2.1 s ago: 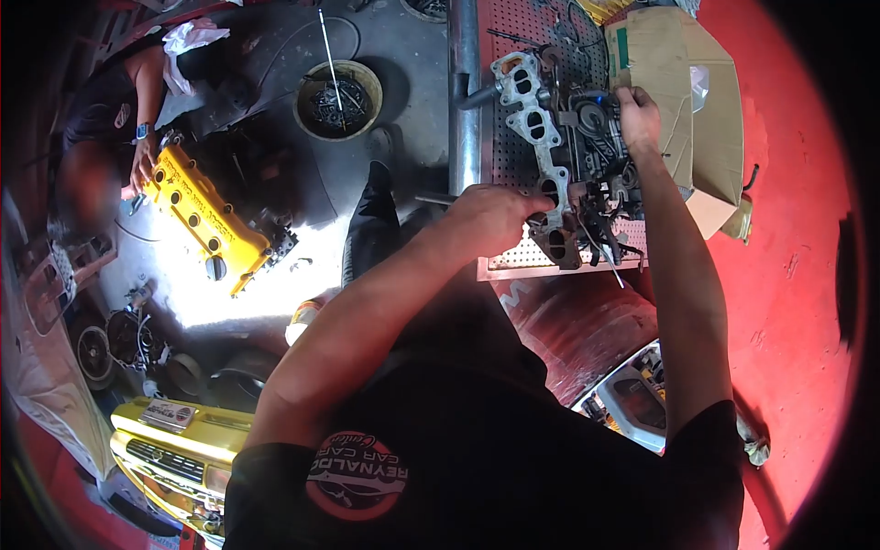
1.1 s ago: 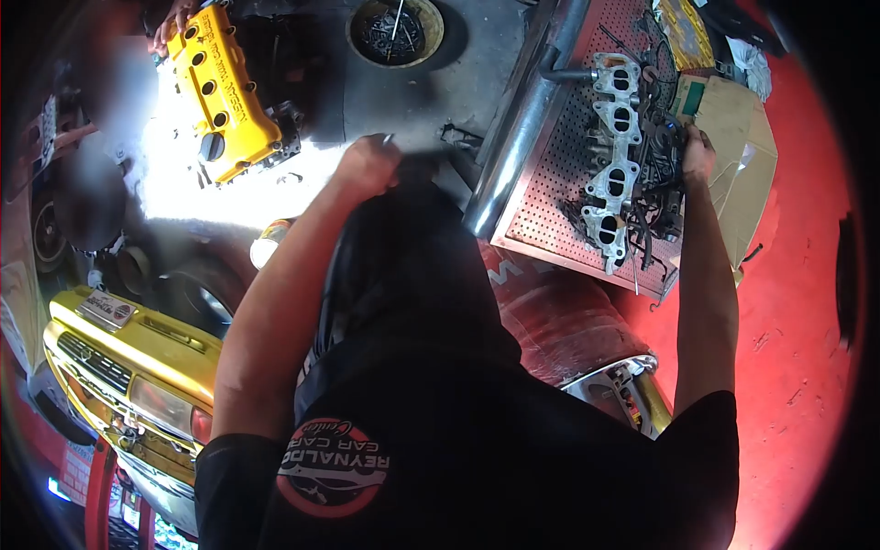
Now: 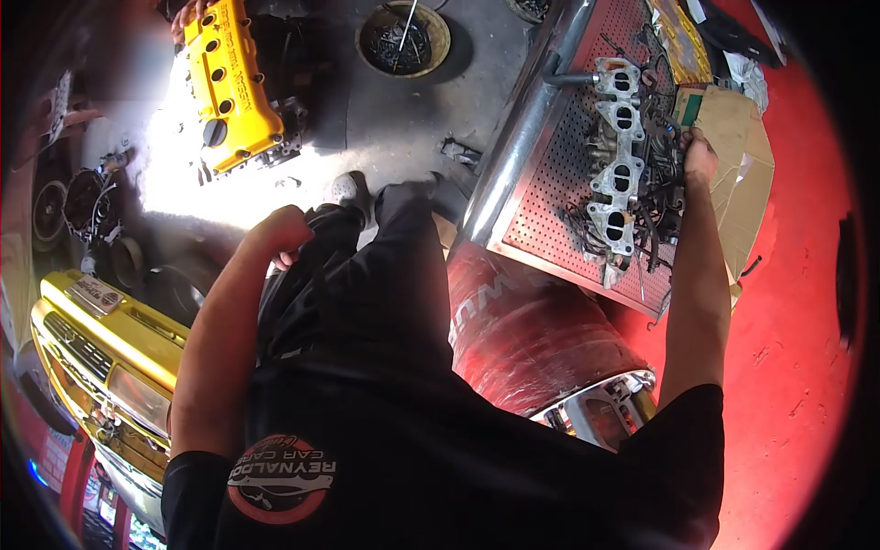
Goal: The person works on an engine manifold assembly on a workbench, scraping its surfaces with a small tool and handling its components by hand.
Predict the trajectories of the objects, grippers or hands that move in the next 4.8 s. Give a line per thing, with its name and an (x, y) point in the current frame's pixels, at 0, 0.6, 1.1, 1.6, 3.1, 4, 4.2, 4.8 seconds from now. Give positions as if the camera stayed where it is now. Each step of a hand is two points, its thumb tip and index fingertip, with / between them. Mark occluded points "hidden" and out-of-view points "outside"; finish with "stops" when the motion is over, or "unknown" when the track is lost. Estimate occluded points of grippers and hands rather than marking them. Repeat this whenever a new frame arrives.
engine intake manifold assembly: (635, 165) (613, 171) stops
flat metal scraper: hidden (475, 215) (536, 197) (554, 197) (546, 193) (552, 192) (551, 180) (543, 192)
left hand: (309, 232)/(299, 246) (478, 217)/(461, 216) (537, 204)/(524, 208) (554, 200)/(544, 213) (547, 197)/(527, 198) (560, 189)/(543, 191) (556, 180)/(540, 183) (550, 187)/(534, 187)
right hand: (691, 126)/(683, 132) (683, 144)/(682, 151) stops

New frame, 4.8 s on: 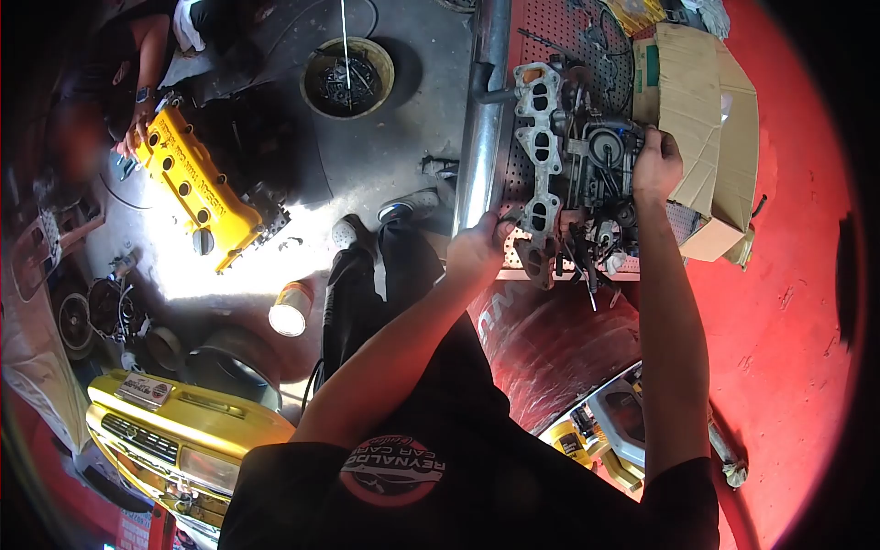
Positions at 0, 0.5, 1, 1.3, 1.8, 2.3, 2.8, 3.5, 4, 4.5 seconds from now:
flat metal scraper: (505, 225) (508, 232) (508, 228) (515, 218) (518, 218) (521, 216) (518, 201) (508, 192) (506, 187) hidden
left hand: (509, 221)/(497, 221) (513, 235)/(499, 239) (507, 231)/(496, 232) (503, 251)/(510, 219) (505, 259)/(515, 215) (510, 260)/(519, 219) (511, 244)/(518, 201) (520, 209)/(520, 207) (507, 202)/(510, 202) (520, 202)/(517, 195)
right hand: (651, 126)/(647, 133) (649, 127)/(649, 134) (649, 126)/(649, 134) (650, 125)/(648, 134) (649, 129)/(648, 135) (649, 131)/(648, 138) (648, 132)/(647, 136) (680, 280)/(677, 269) (419, 403)/(420, 401) (497, 343)/(493, 339)

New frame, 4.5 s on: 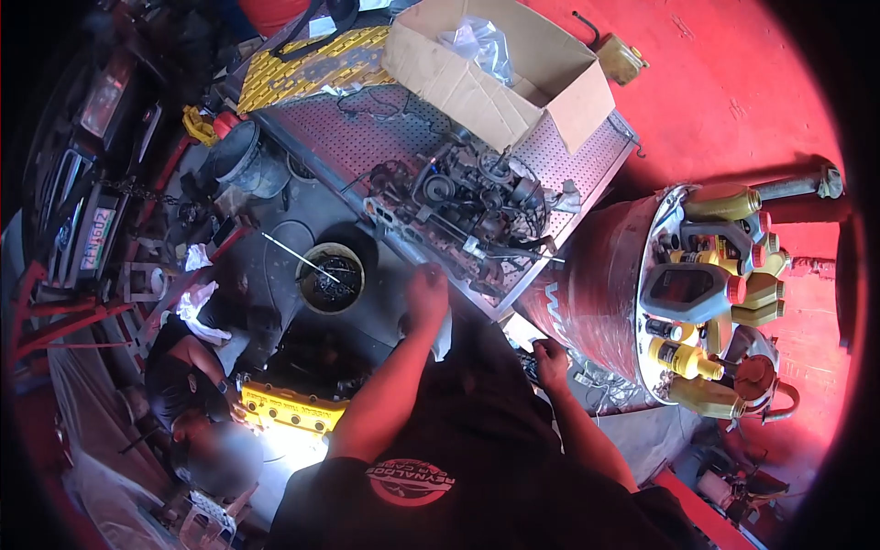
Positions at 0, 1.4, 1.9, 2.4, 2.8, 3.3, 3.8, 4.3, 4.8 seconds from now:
flat metal scraper: hidden (394, 301) (449, 280) (447, 284) (455, 280) (459, 288) (453, 305) (446, 324) (439, 342)
left hand: (439, 270)/(437, 268) (399, 308)/(395, 297) (460, 277)/(454, 275) (458, 284)/(457, 286) (464, 275)/(458, 272) (463, 281)/(459, 275) (473, 291)/(462, 278) (385, 308)/(384, 311) (443, 353)/(432, 346)
right hand: (538, 346)/(535, 345) (534, 332)/(532, 335) (542, 329)/(539, 332) (542, 332)/(539, 334) (537, 326)/(535, 329) (537, 335)/(535, 337) (543, 372)/(543, 370) (550, 373)/(551, 371) (446, 338)/(449, 347)

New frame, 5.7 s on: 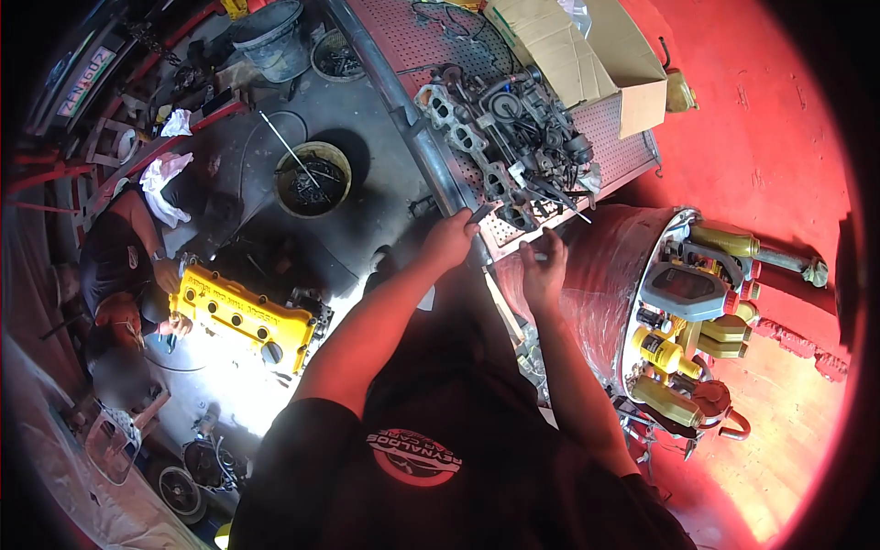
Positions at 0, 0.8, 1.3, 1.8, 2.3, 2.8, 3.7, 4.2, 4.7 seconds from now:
flat metal scraper: (477, 217) (496, 207) (498, 206) (494, 249) (481, 211) (495, 218) (506, 241) (507, 237) (490, 225)
left hand: (474, 226)/(468, 224) (497, 209)/(488, 209) (498, 211)/(489, 210) (483, 249)/(479, 248) (481, 218)/(470, 225) (489, 218)/(492, 214) (502, 221)/(510, 238) (504, 220)/(514, 231) (490, 236)/(486, 244)
right hand: (526, 246)/(545, 231) (522, 216)/(525, 202) (524, 219)/(529, 199) (542, 284)/(545, 280) (538, 264)/(566, 242) (508, 218)/(526, 194) (509, 214)/(524, 196) (510, 212)/(524, 196) (508, 206)/(523, 199)

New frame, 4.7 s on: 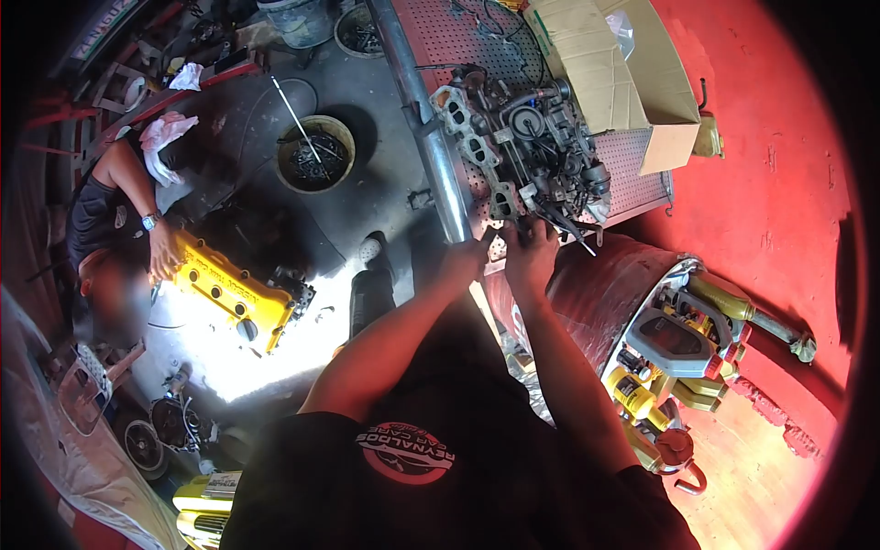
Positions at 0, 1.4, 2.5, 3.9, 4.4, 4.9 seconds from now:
flat metal scraper: (487, 241) (431, 251) (500, 253) (507, 243) (500, 291) (378, 225)
left hand: (485, 252)/(480, 258) (436, 251)/(433, 251) (507, 266)/(494, 256) (526, 272)/(507, 257) (507, 256)/(497, 243) (398, 251)/(395, 240)
right hand: (510, 228)/(527, 222) (508, 240)/(516, 227) (516, 244)/(518, 224) (525, 244)/(518, 224) (521, 227)/(522, 214) (511, 214)/(519, 215)

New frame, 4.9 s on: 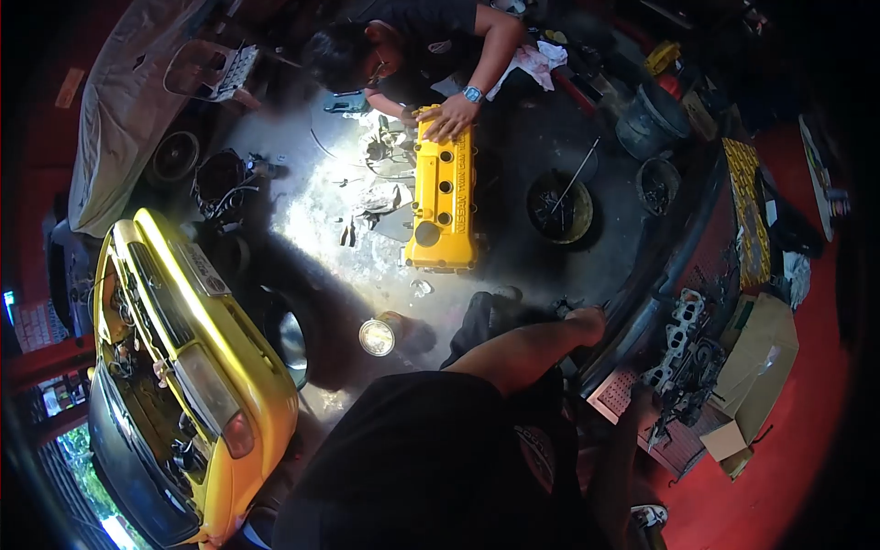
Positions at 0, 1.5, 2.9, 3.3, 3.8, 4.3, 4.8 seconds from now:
flat metal scraper: (600, 309) (390, 289) (669, 312) (672, 314) (669, 312) (675, 291) (686, 305)
left hand: (593, 335)/(593, 326) (399, 282)/(400, 285) (669, 323)/(671, 303) (674, 318)/(673, 299) (669, 314)/(669, 296) (673, 303)/(674, 283) (679, 313)/(677, 300)
right hand: (649, 386)/(647, 391) (646, 392)/(650, 398) (706, 299)/(711, 299) stops

